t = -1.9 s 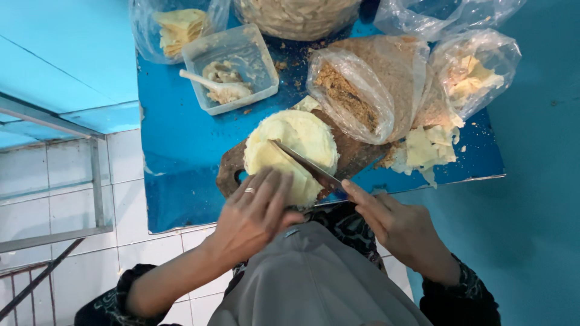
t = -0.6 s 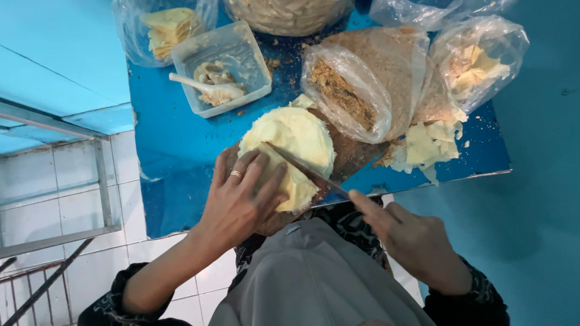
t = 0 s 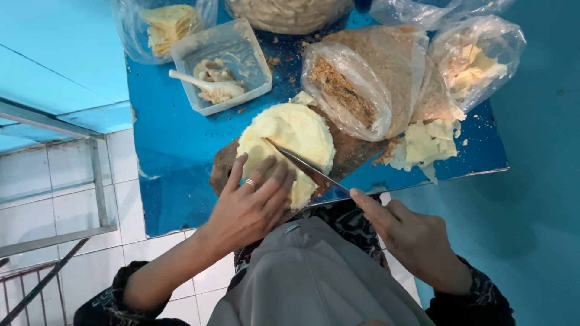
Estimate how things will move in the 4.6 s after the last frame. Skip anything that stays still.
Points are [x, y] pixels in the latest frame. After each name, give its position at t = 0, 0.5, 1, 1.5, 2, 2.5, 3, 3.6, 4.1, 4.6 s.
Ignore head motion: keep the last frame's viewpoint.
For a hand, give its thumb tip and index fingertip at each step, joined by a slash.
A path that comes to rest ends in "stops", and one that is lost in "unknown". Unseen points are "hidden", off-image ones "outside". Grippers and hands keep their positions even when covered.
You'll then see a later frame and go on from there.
kitchen knife with wooden handle: [337, 185] [346, 182] [340, 176] [332, 177] [309, 166] [308, 169] [305, 168] [301, 158] [297, 172] [316, 194]
left hand: [287, 206]/[291, 174] [287, 202]/[289, 175] [286, 204]/[291, 171] [278, 209]/[282, 177] [246, 153]/[248, 123] [254, 143]/[272, 122] [253, 151]/[266, 126] [257, 149]/[256, 132] [256, 155]/[257, 137] [257, 159]/[259, 137]
right hand: [371, 219]/[357, 192] [374, 212]/[362, 181] [370, 210]/[359, 180] [360, 207]/[350, 176] [335, 195]/[321, 165] [336, 202]/[317, 170] [341, 205]/[318, 171] [340, 199]/[314, 163] [325, 200]/[303, 170] [346, 216]/[319, 189]

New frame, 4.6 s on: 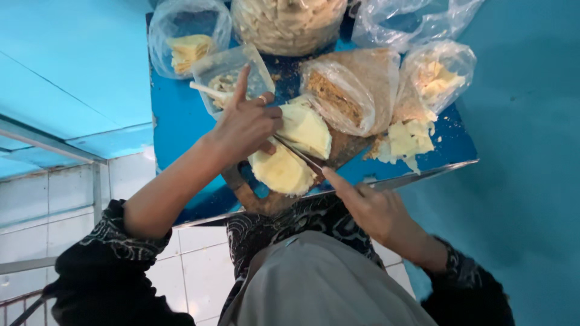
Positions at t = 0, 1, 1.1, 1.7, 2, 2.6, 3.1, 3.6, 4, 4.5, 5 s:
kitchen knife with wooden handle: [317, 166] [440, 108] [436, 105] [440, 100] stops
half-round stack of pale yellow pastry wrappers: [305, 128] [305, 128] [305, 128] [305, 128] [298, 123] [300, 93] [299, 102] [309, 85] [293, 116] [293, 107] [303, 109]
left hand: [265, 150]/[267, 131] [265, 151]/[266, 137] [266, 148]/[266, 136] [268, 154]/[271, 138] [285, 196]/[279, 170] [290, 197]/[282, 169] [246, 107]/[292, 125] [243, 108]/[296, 133] [261, 109]/[275, 97] [277, 102]/[281, 82] [287, 89]/[276, 86]
right hand: [343, 192]/[320, 164] [446, 133]/[457, 112] [439, 132]/[448, 111] [359, 148]/[364, 125] [321, 144]/[307, 125] [310, 74]/[313, 62] [318, 94]/[304, 80] [335, 83]/[331, 67] [333, 157]/[318, 131] [305, 152]/[312, 121] [308, 130]/[309, 111]

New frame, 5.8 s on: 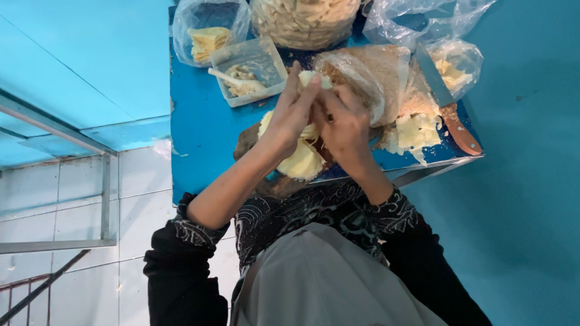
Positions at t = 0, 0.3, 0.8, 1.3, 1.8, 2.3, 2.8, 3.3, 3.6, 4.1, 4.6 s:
half-round stack of pale yellow pastry wrappers: [311, 95] [310, 96] [313, 102] [317, 114] [318, 117] [317, 116] [310, 114] stops
half-round stack of pale yellow pastry wrappers: [298, 156] [298, 156] [298, 156] [298, 156] [298, 156] [298, 156] [288, 146] stops
left hand: [313, 87]/[297, 68] [303, 77]/[300, 53] [294, 93]/[290, 72] [296, 100]/[294, 91] [303, 104]/[301, 91] [291, 107]/[292, 103] [275, 105]/[273, 101] [275, 127]/[272, 123] [268, 118]/[265, 117] [274, 160]/[275, 140] [278, 149]/[276, 140]
right hand: [316, 104]/[318, 93] [328, 94]/[339, 67] [329, 108]/[336, 68] [325, 120]/[339, 76] [337, 129]/[339, 112] [334, 143]/[332, 135] [315, 172]/[306, 161] [312, 167]/[307, 162] [310, 164]/[303, 156] [311, 152]/[312, 148] [296, 153]/[298, 134]

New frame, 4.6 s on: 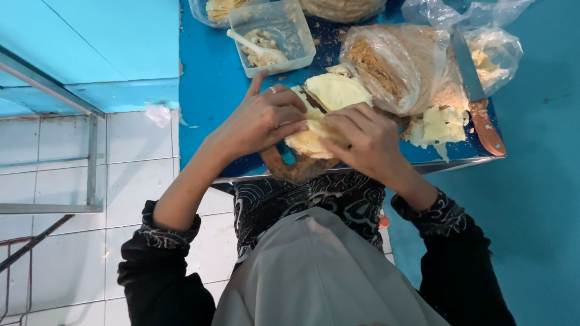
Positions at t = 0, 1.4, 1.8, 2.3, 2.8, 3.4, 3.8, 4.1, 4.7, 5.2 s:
half-round stack of pale yellow pastry wrappers: [340, 92] [340, 92] [340, 92] [340, 92] [340, 92] [334, 101] [343, 119] stops
half-round stack of pale yellow pastry wrappers: [310, 130] [307, 123] [310, 125] [303, 119] [295, 115] [269, 119] [298, 123] [308, 114] [356, 95] [349, 98]
left hand: [302, 133]/[299, 123] [276, 123]/[288, 106] [299, 101]/[297, 89] [287, 101]/[276, 94] [286, 128]/[281, 113] [268, 114]/[275, 77] [302, 116]/[344, 66] [314, 120]/[334, 59] [341, 75]/[343, 60] [342, 75]/[342, 62]
right hand: [323, 140]/[328, 120] [339, 154]/[318, 135] [335, 159]/[318, 139] [329, 151]/[321, 139] [312, 157]/[310, 147] [345, 100]/[343, 91] [378, 111]/[313, 73] [343, 115]/[329, 80] [373, 108]/[392, 70] [368, 108]/[375, 90]

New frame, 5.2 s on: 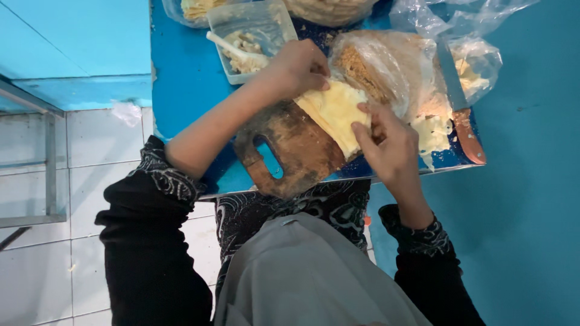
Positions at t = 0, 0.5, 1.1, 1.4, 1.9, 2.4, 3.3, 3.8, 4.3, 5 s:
half-round stack of pale yellow pastry wrappers: [324, 123] [324, 123] [324, 123] [324, 116] [320, 117] [326, 114] [302, 132] [305, 134] [300, 135] [295, 136]
half-round stack of pale yellow pastry wrappers: [336, 111] [337, 112] [341, 113] [342, 112] [349, 120] [359, 123] [312, 136] stops
left hand: [329, 88]/[329, 73] [329, 86]/[329, 72] [332, 92]/[316, 81] [343, 101]/[322, 67] [345, 127]/[320, 92] [369, 120]/[358, 86] [300, 137]/[275, 103] [306, 157]/[298, 114] [297, 154]/[302, 136] [299, 150]/[296, 125]
right hand: [357, 124]/[364, 106] [354, 138]/[360, 128] [358, 149]/[361, 139] [358, 147]/[365, 141] [362, 154]/[372, 147] [365, 157]/[374, 148] [336, 139]/[333, 94] [348, 125]/[357, 97] [339, 139]/[334, 132] [347, 136]/[334, 127]

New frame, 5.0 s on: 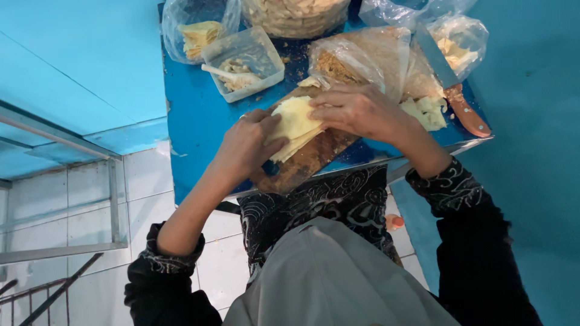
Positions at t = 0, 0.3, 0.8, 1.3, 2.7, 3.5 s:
half-round stack of pale yellow pastry wrappers: [297, 139] [297, 139] [294, 140] [310, 130] [298, 127] [309, 116]
half-round stack of pale yellow pastry wrappers: [293, 123] [294, 121] [293, 120] [301, 112] [293, 113] [300, 107]
left hand: [284, 142]/[278, 120] [282, 133]/[277, 124] [282, 130]/[278, 124] [295, 126]/[287, 107] [270, 148]/[273, 130] [285, 139]/[286, 125]
right hand: [327, 123]/[312, 115] [324, 127]/[312, 116] [325, 126]/[314, 115] [321, 111]/[311, 102] [324, 116]/[321, 106] [461, 111]/[476, 84]

